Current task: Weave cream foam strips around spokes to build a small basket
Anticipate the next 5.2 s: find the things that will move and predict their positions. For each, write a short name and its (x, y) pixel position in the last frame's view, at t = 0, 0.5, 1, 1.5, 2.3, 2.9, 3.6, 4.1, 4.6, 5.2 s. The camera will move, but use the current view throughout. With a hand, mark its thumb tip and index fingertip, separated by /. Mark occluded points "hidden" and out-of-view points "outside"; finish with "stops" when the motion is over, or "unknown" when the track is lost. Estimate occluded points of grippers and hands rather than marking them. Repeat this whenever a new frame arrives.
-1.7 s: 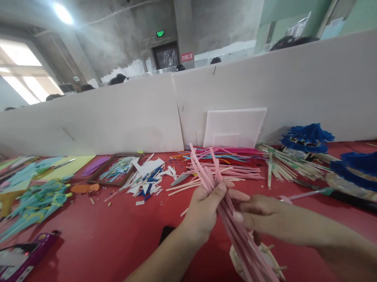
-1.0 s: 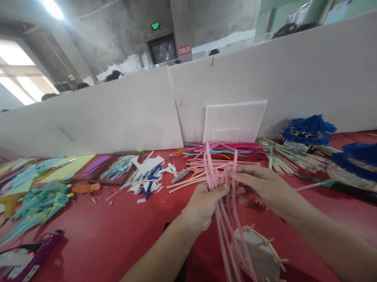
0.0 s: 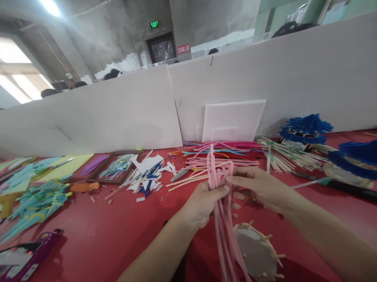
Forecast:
bundle of pink strips: (220, 205) (220, 201) (213, 179) (218, 136) (215, 143) (226, 147) stops
bundle of pink strips: (221, 164) (221, 164) (221, 164) (221, 164) (221, 164) (211, 163) (188, 167) (209, 206) (214, 195) (219, 194)
left hand: (235, 185)/(234, 189) (228, 168)/(220, 187) (170, 157)/(171, 178) (161, 157)/(166, 159) (210, 190)/(206, 182) (204, 192)/(205, 192) (218, 167)/(212, 159) (236, 173)/(234, 193) (235, 174)/(235, 188) (236, 176)/(250, 191)
right hand: (224, 183)/(228, 182) (218, 190)/(212, 188) (209, 192)/(221, 195) (221, 146)/(220, 141) (222, 152)/(219, 146) (209, 169)/(207, 162) (219, 183)/(200, 172) (224, 165)/(231, 176) (230, 165)/(235, 171) (227, 168)/(233, 175)

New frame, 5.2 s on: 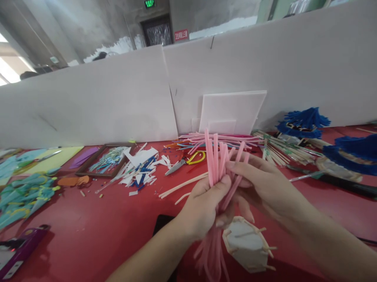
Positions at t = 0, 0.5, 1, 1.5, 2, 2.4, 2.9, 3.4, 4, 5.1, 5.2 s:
bundle of pink strips: (224, 139) (224, 139) (224, 139) (224, 139) (224, 139) (224, 139) (224, 139) (224, 139) (213, 138) (229, 128) (230, 126)
bundle of pink strips: (219, 200) (222, 202) (229, 207) (231, 208) (230, 208) (231, 209) (200, 209) (211, 173) (214, 164) stops
left hand: (234, 172)/(247, 187) (236, 173)/(244, 205) (243, 174)/(254, 224) (246, 178)/(250, 220) (238, 171)/(250, 224) (243, 178)/(249, 224) (184, 148)/(177, 184) (164, 152)/(161, 154) (212, 179)/(207, 180) (214, 184)/(208, 187) (215, 184)/(208, 186)
right hand: (224, 163)/(230, 170) (227, 166)/(230, 171) (228, 166)/(230, 178) (224, 170)/(230, 177) (224, 167)/(228, 171) (226, 164)/(224, 177) (214, 209)/(195, 181) unknown

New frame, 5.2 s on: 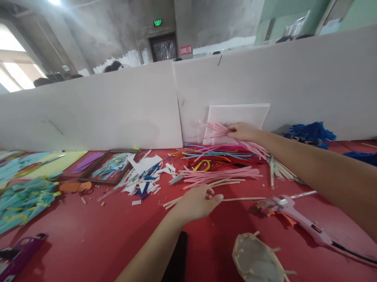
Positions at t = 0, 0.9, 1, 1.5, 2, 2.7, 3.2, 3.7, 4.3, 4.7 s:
bundle of pink strips: (239, 137) hidden hidden hidden hidden hidden hidden (205, 220) hidden hidden
single pink strip: hidden hidden hidden hidden (229, 173) (232, 187) (216, 138) (194, 162) hidden hidden
left hand: (223, 195)/(215, 198) (225, 170)/(223, 171) (226, 170)/(228, 179) (240, 177)/(241, 198) (231, 177)/(234, 198) (220, 191)/(226, 194) (218, 185)/(218, 189) (194, 165)/(206, 163) (248, 187)/(247, 198) (238, 184)/(242, 189)
right hand: (223, 137)/(223, 133) (207, 197)/(203, 198) (214, 206)/(210, 206) (221, 173)/(215, 177) (227, 175)/(229, 181) (236, 163)/(243, 167) (213, 120)/(222, 124) (200, 152)/(199, 149) (249, 179)/(243, 181) (242, 179)/(240, 177)

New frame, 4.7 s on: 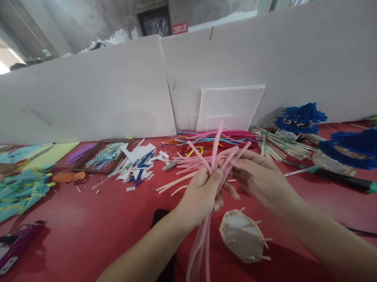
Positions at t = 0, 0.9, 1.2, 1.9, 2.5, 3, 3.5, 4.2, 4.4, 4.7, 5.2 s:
bundle of pink strips: (212, 192) (213, 192) (213, 192) (213, 194) (214, 194) (219, 193) (222, 192) (232, 194) (230, 193) (219, 188) (233, 82)
left hand: (224, 166)/(228, 171) (220, 167)/(225, 175) (228, 169)/(230, 175) (221, 163)/(220, 176) (222, 163)/(220, 177) (229, 167)/(231, 180) (231, 164)/(233, 192) (263, 196)/(236, 208) (257, 185)/(231, 201) (242, 171)/(229, 191) (209, 159)/(210, 174)
right hand: (227, 160)/(226, 159) (222, 162)/(229, 166) (222, 161)/(226, 166) (231, 164)/(236, 167) (220, 167)/(222, 174) (221, 165)/(220, 169) (224, 161)/(223, 169) (224, 183)/(217, 195) (245, 183)/(225, 192) (238, 152)/(230, 167) (221, 71)/(217, 79)

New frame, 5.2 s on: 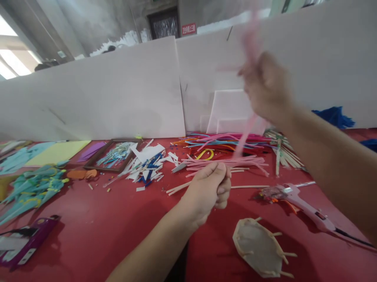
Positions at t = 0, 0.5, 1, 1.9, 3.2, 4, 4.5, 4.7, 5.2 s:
bundle of pink strips: (256, 82) (230, 137) (234, 140) stops
white basket base with spokes: (258, 247) (258, 247) (262, 246) (254, 221) (269, 252) (256, 237) (261, 242) (262, 238) (259, 259)
pink hot glue gun: (297, 202) (297, 202) (307, 203) hidden (330, 213) stops
left hand: (227, 162)/(228, 178) (280, 248)/(255, 201) outside/(246, 194) (267, 254)/(235, 195) outside/(232, 202) (266, 260)/(250, 210) outside/(254, 212) outside/(256, 211) (247, 221)/(275, 230)
right hand: (243, 70)/(236, 79) (228, 140)/(223, 131) (309, 208)/(310, 201) unknown

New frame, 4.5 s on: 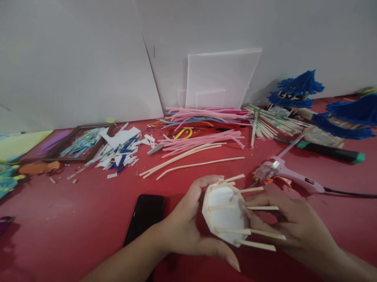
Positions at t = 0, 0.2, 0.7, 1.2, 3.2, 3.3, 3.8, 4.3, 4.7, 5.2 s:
white basket base with spokes: (225, 212) (226, 208) (221, 229) (224, 247) (195, 177) (196, 174) (207, 181) (210, 186) (214, 181) (216, 177)
cream foam strip: (199, 163) (199, 163) (199, 163) (199, 163) (284, 193) (277, 207) (274, 207) (282, 213) (277, 207) (277, 206)
left hand: outside/(219, 184) outside/(221, 183) (209, 194)/(240, 198) (226, 229)/(242, 209) (209, 195)/(209, 175) (213, 192)/(208, 172) (227, 203)/(208, 168) (232, 216)/(212, 168) (231, 207)/(207, 162) (231, 201)/(221, 187)
right hand: (245, 204)/(245, 215) (255, 199)/(250, 209) (251, 220)/(239, 212) (251, 223)/(252, 237) (266, 191)/(256, 186) (248, 206)/(241, 207) (251, 199)/(236, 204) (240, 205)/(233, 213) (234, 204)/(230, 215) (234, 200)/(228, 205)

